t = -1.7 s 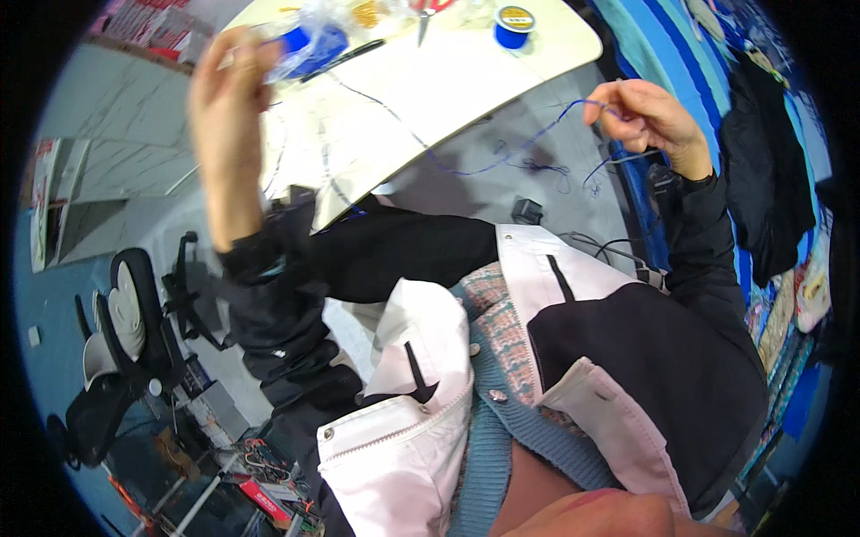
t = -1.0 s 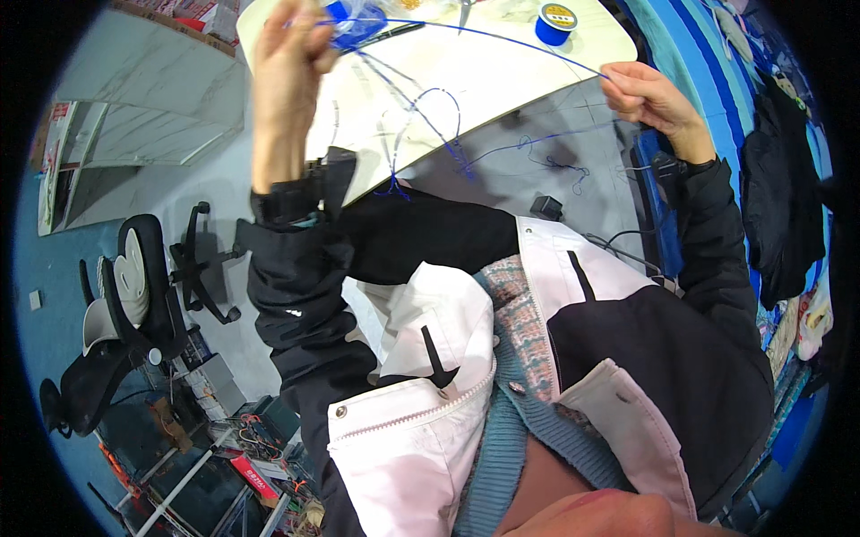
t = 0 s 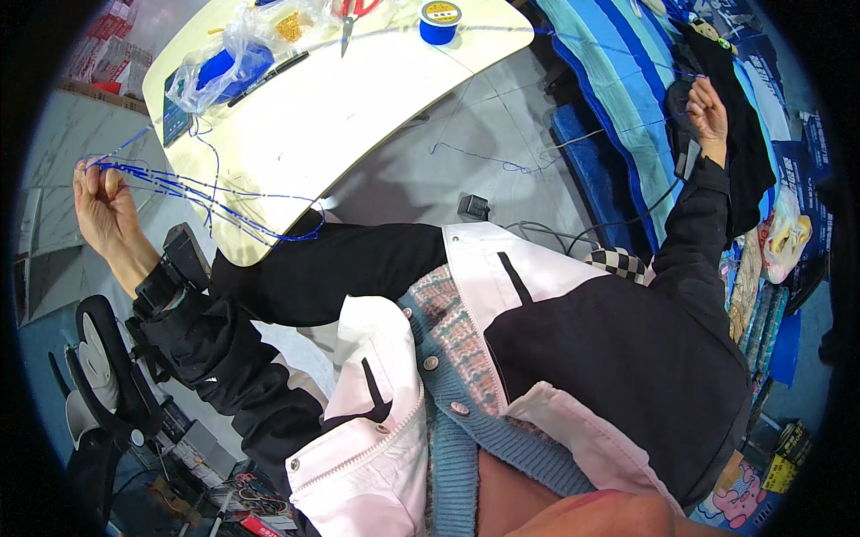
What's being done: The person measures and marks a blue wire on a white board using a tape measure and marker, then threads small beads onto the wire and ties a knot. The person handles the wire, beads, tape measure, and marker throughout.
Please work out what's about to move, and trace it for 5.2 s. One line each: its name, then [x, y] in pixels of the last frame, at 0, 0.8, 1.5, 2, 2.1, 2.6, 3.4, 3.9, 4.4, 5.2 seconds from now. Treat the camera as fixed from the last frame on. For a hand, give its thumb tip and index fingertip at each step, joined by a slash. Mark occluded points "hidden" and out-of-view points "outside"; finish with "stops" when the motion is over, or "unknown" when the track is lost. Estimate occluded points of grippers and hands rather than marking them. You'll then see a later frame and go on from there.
blue beaded string: [181, 185] [285, 163] [293, 153] [279, 140] [303, 148] [319, 158] [322, 155] [303, 164] [325, 166] [331, 144]
left hand: [83, 171]/[84, 166] [185, 75]/[201, 56] [242, 46]/[262, 41] [201, 41]/[217, 36] [245, 39]/[258, 42] [315, 57]/[328, 69] [301, 60]/[314, 63] [252, 51]/[263, 57] [324, 72]/[338, 79] [297, 64]/[312, 77]
right hand: [704, 80]/[704, 88] [577, 30]/[525, 60] [426, 50]/[449, 88] [463, 172]/[466, 182] [457, 184]/[443, 187] [363, 55]/[343, 91] [384, 186]/[358, 179] [392, 157]/[407, 177] [355, 102]/[329, 130] [476, 180]/[443, 165]

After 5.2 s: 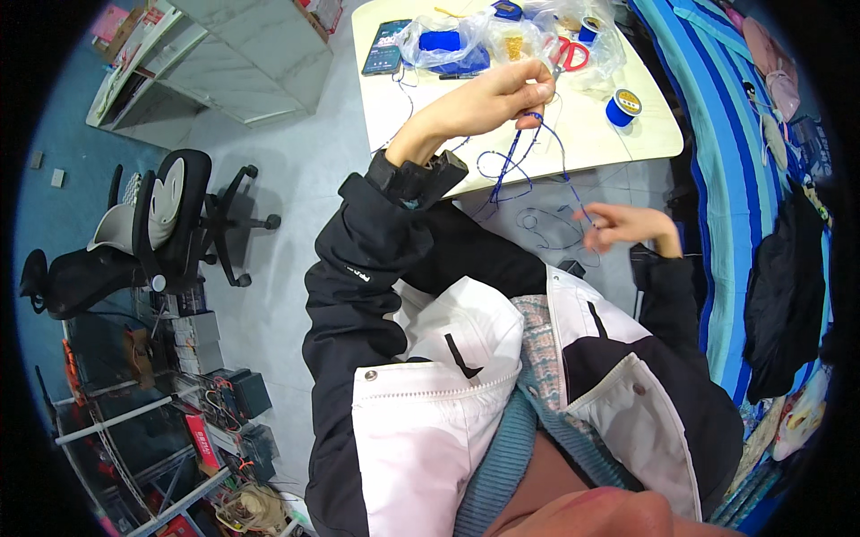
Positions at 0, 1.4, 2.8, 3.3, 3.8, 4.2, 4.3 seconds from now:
blue beaded string: [521, 154] [528, 151] [579, 130] [509, 153] [522, 164] [509, 159] [508, 160]
left hand: [555, 90]/[551, 102] [534, 57]/[543, 73] [532, 95]/[534, 109] [547, 102]/[541, 105] [538, 92]/[534, 98] [545, 100]/[539, 104] [544, 100]/[537, 104]
right hand: [600, 241]/[578, 218] [603, 185]/[567, 170] [811, 281]/[812, 298] [630, 243]/[620, 219] [544, 145]/[541, 131] [532, 142]/[538, 132] [532, 137]/[531, 137]

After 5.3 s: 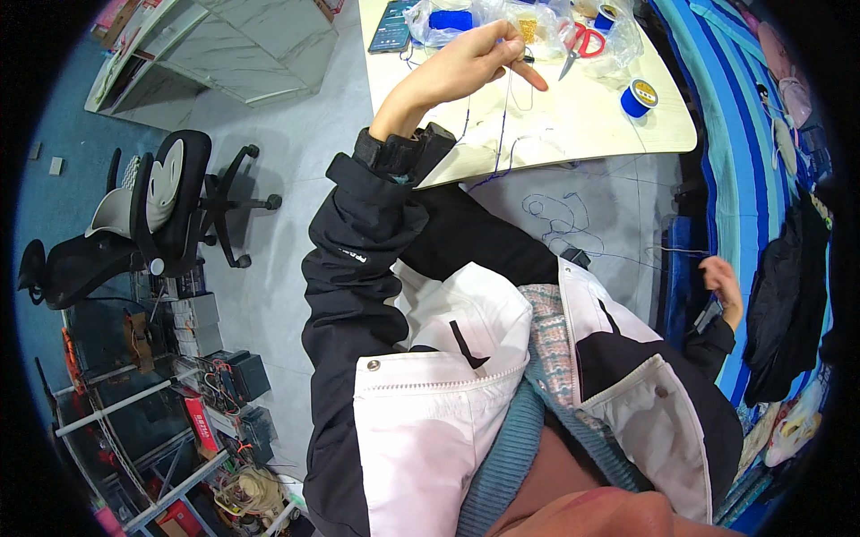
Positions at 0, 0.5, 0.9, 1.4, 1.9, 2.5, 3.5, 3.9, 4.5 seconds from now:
blue beaded string: [501, 141] [528, 109] [535, 121] [543, 120] [549, 132] [539, 137] [542, 116] [553, 148] [589, 148]
left hand: [525, 46]/[523, 57] [539, 48]/[530, 55] [498, 5]/[509, 19] [488, 4]/[493, 6] outside outside outside outside outside
right hand: [709, 270]/[705, 266] [533, 104]/[535, 90] [543, 91]/[525, 105] [557, 143]/[552, 161] [585, 198]/[583, 212] [595, 216]/[594, 227] [668, 221]/[665, 229] [769, 192]/[765, 192] [803, 217]/[784, 221]

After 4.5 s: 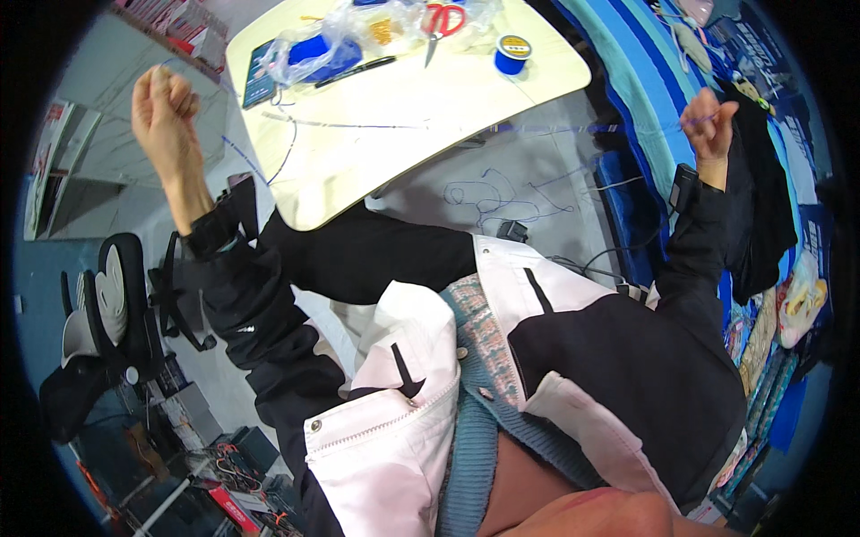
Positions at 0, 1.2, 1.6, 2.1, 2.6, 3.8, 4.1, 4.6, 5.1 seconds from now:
blue beaded string: [450, 128] [312, 170] [410, 108] [383, 128] [363, 121] [392, 120] [403, 116] [417, 104] [409, 190]
left hand: [158, 72]/[171, 69] [179, 43]/[187, 45] [160, 62]/[168, 68] [296, 36]/[306, 41] [308, 62]/[319, 73] [386, 97]/[398, 89] [382, 97]/[388, 98] [409, 115]/[419, 124] [383, 170]/[380, 174]
right hand: [730, 105]/[709, 117] [340, 188]/[342, 202] [551, 175]/[541, 186] [403, 144]/[397, 166] [396, 90]/[389, 79] [418, 61]/[423, 88] [423, 57]/[420, 83] [451, 28]/[455, 57] [495, 136]/[505, 146]

